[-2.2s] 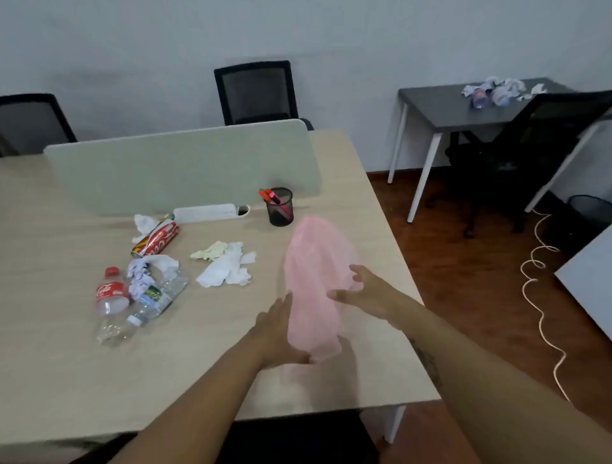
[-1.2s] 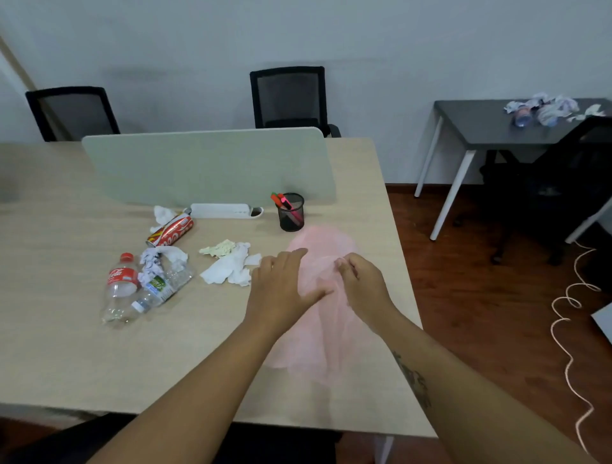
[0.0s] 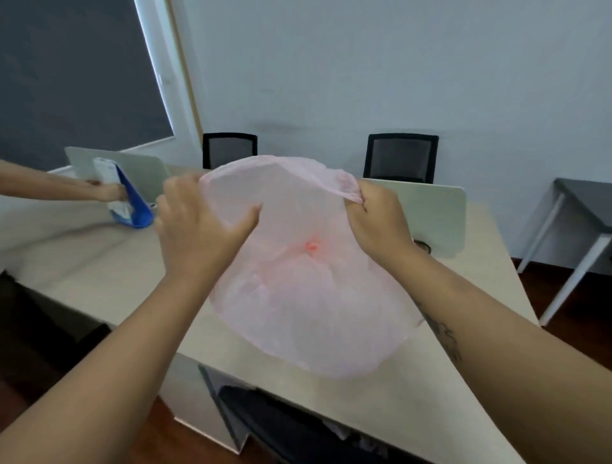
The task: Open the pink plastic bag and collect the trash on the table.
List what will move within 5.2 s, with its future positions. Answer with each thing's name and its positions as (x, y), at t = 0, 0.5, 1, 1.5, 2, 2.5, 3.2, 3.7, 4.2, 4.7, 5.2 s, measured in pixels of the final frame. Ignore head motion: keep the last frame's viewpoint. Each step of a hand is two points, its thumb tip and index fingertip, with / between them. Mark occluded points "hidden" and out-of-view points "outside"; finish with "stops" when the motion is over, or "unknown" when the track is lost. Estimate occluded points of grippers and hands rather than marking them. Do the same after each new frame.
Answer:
pink plastic bag: (306, 266) (152, 291) (156, 310) (186, 298) (196, 291) (199, 277) (180, 276) (188, 276) (178, 271) (187, 270) (200, 269)
clear water bottle with green label: (301, 295) (301, 295) (301, 295) (301, 295) (301, 295) (256, 289) (203, 289) (203, 298) stops
clear Coca-Cola bottle with red cap: (269, 286) (269, 286) (269, 286) (269, 286) (269, 286) (269, 286) (269, 286) (279, 293) (222, 288) (224, 298) (224, 298)
left hand: (250, 203)/(207, 185) (49, 236)/(67, 238) (81, 255)/(89, 262) (144, 265)/(143, 272) (176, 266)/(179, 273) (204, 256)/(205, 263) (187, 257)/(191, 262) (192, 255)/(194, 261) (190, 249)/(188, 258) (197, 249)/(196, 258) (208, 250)/(208, 258)
right hand: (344, 178)/(355, 211) (231, 241)/(241, 263) (224, 266)/(230, 270) (234, 271)/(242, 280) (289, 292)/(324, 299) (248, 307)/(267, 286) (212, 291)/(229, 282) (261, 316)/(283, 301) (217, 301)/(230, 282) (241, 287)/(255, 280) (270, 287)/(285, 266)

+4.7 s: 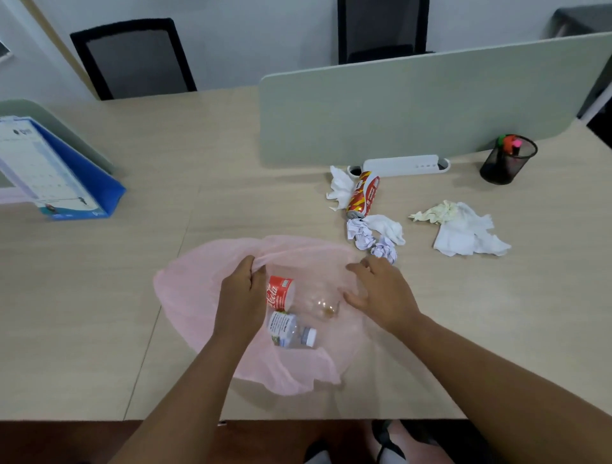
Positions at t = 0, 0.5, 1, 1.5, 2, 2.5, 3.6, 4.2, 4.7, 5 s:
pink plastic bag: (263, 308) (277, 295) (280, 292) (251, 300) (250, 303) (289, 278) (284, 275) (279, 280) (296, 272) (289, 275)
red Coca-Cola can: (363, 194) (363, 194) (363, 194) (363, 194) (363, 194) (363, 194) (363, 194) (363, 194) (404, 194) (385, 214)
bunch of crumpled printed paper and tissue: (376, 235) (371, 229) (378, 252) (282, 283) (337, 310) stops
bunch of white and yellowish tissues: (463, 230) (463, 230) (463, 230) (463, 230) (463, 230) (463, 230) (335, 269) (322, 273) stops
left hand: (258, 265)/(264, 280) (269, 257)/(278, 270) (270, 252)/(281, 265) (253, 243)/(259, 260) (248, 244)/(255, 262) (302, 213)/(307, 227) (275, 211)/(285, 225) (285, 212)/(291, 226) (294, 213)/(303, 227) (289, 206)/(291, 222)
right hand: (342, 290)/(348, 268) (353, 263)/(356, 225) (376, 268)/(379, 266) (281, 308)/(278, 296) (272, 317)/(264, 279) (406, 240)/(424, 204) (324, 272)/(326, 260) (338, 247)/(345, 234) (381, 209)/(403, 182) (379, 239)/(390, 206)

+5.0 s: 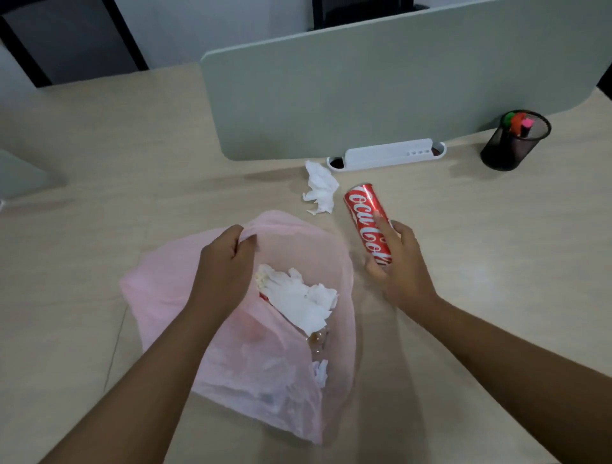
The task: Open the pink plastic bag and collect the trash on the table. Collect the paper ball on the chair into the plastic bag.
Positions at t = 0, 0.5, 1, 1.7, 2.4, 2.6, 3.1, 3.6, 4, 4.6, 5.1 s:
pink plastic bag: (251, 325) (244, 327) (247, 328) (245, 318) (232, 339) (229, 338) (251, 308) (383, 177) (549, 242) (508, 304) (493, 265)
red Coca-Cola can: (370, 224) (279, 284) (281, 268) stops
left hand: (245, 234)/(250, 252) (232, 224)/(225, 244) (240, 227)/(235, 248) (231, 246)/(225, 266) (219, 246)/(206, 271) (204, 252)/(192, 278) (169, 225)/(170, 250) (191, 33)/(222, 73) (485, 97)/(460, 142) (568, 391)/(555, 341) (558, 343)/(562, 301)
right hand: (364, 256)/(376, 215) (290, 308)/(283, 275) (303, 279)/(300, 273) (309, 198)/(310, 186) (253, 337)/(244, 309) (322, 297)/(335, 284) (385, 286)/(374, 304) outside outside outside outside

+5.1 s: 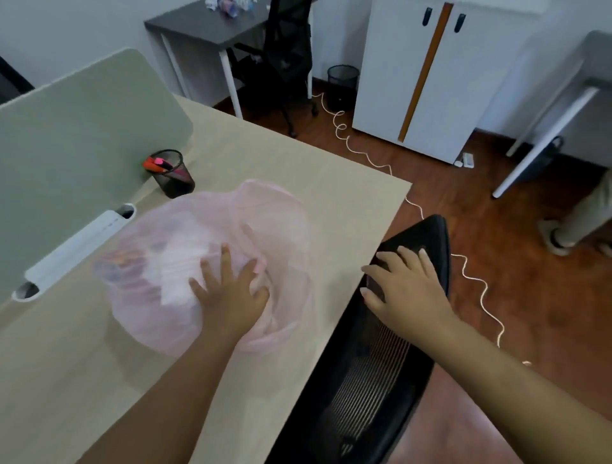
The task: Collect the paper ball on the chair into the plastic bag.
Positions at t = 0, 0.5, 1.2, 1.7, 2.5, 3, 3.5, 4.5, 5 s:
black mesh office chair: (373, 354) (365, 340) (419, 381) (395, 352) stops
crumpled paper ball: hidden hidden (408, 384) (408, 384) (408, 384) (418, 380) (408, 379) (402, 306) (316, 233)
crumpled paper ball: hidden hidden (406, 328) (406, 328) (406, 328) (407, 334) (411, 343) (427, 261) (341, 199)
crumpled paper ball: hidden hidden (435, 365) (435, 365) (435, 365) (433, 373) (427, 372) (445, 308) (354, 239)
left hand: (265, 286)/(252, 259) outside/(393, 391) outside outside/(509, 419) (429, 403)/(412, 354) (424, 399)/(406, 375) (406, 395)/(396, 374) (409, 324)/(388, 300) (320, 245)/(304, 232)
right hand: (364, 288)/(364, 266) (400, 315)/(399, 328) outside/(602, 350) (592, 373)/(589, 331) (431, 373)/(413, 325) (424, 369)/(405, 330) (430, 360)/(417, 339) (430, 279)/(428, 268) (353, 219)/(352, 210)

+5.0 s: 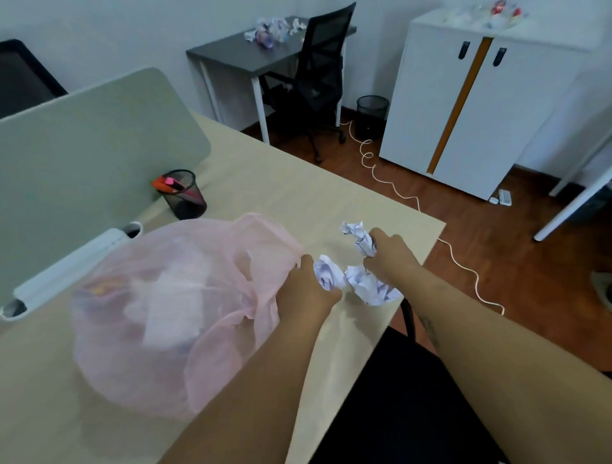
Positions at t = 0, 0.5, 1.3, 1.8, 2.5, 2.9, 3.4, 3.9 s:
pink plastic bag: (182, 311) (182, 311) (203, 308) (158, 338) (179, 328) (170, 330) stops
crumpled paper ball: hidden hidden (291, 301) (259, 302) (164, 379) stops
crumpled paper ball: (328, 274) (323, 281) (304, 335) (304, 335) (304, 335) (304, 335) (290, 314) (271, 235)
crumpled paper ball: (360, 237) (339, 245) (340, 253) stops
crumpled paper ball: (373, 286) (363, 260) (373, 283) (373, 283) (360, 269) (281, 285) (152, 331) (152, 331)
left hand: (331, 289)/(314, 271) (325, 285)/(311, 265) (87, 331)/(88, 337) (5, 355)/(23, 377) (117, 300)/(120, 329) (118, 297)/(111, 329) (108, 298)/(92, 338) (115, 293)/(93, 334)
right hand: (373, 261)/(372, 250) (349, 263)/(360, 240) (310, 333)/(311, 301) (251, 324)/(265, 287) (346, 298)/(356, 259) (287, 315)/(283, 294) (284, 330)/(289, 273) (282, 267)/(293, 238)

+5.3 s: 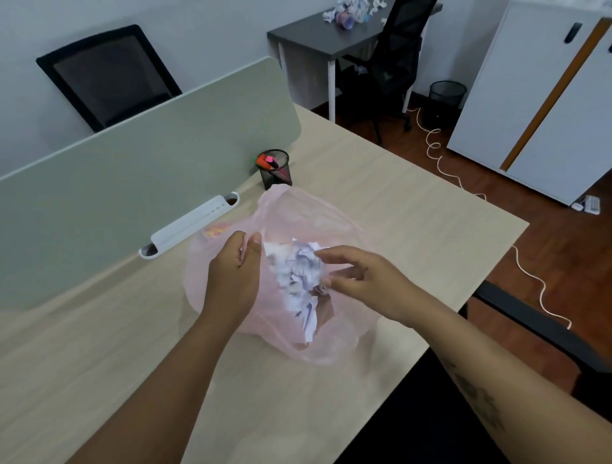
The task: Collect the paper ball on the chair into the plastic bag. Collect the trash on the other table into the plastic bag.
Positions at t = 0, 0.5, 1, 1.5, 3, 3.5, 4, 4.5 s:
pink plastic bag: (282, 277) (288, 254) (287, 190) (459, 367) hidden hidden hidden hidden
black mesh office chair: (459, 407) (459, 407) (459, 407) (459, 407) outside (444, 436) (399, 402) (407, 398)
crumpled paper ball: (304, 266) (293, 254) hidden hidden hidden hidden hidden hidden
left hand: (255, 234)/(245, 262) (198, 204)/(205, 231) (121, 99)/(148, 114) (468, 145)/(430, 212) unknown
right hand: (326, 283)/(316, 262) (398, 218)/(384, 221) (463, 69)/(434, 101) outside outside outside outside/(506, 437) outside/(503, 420)

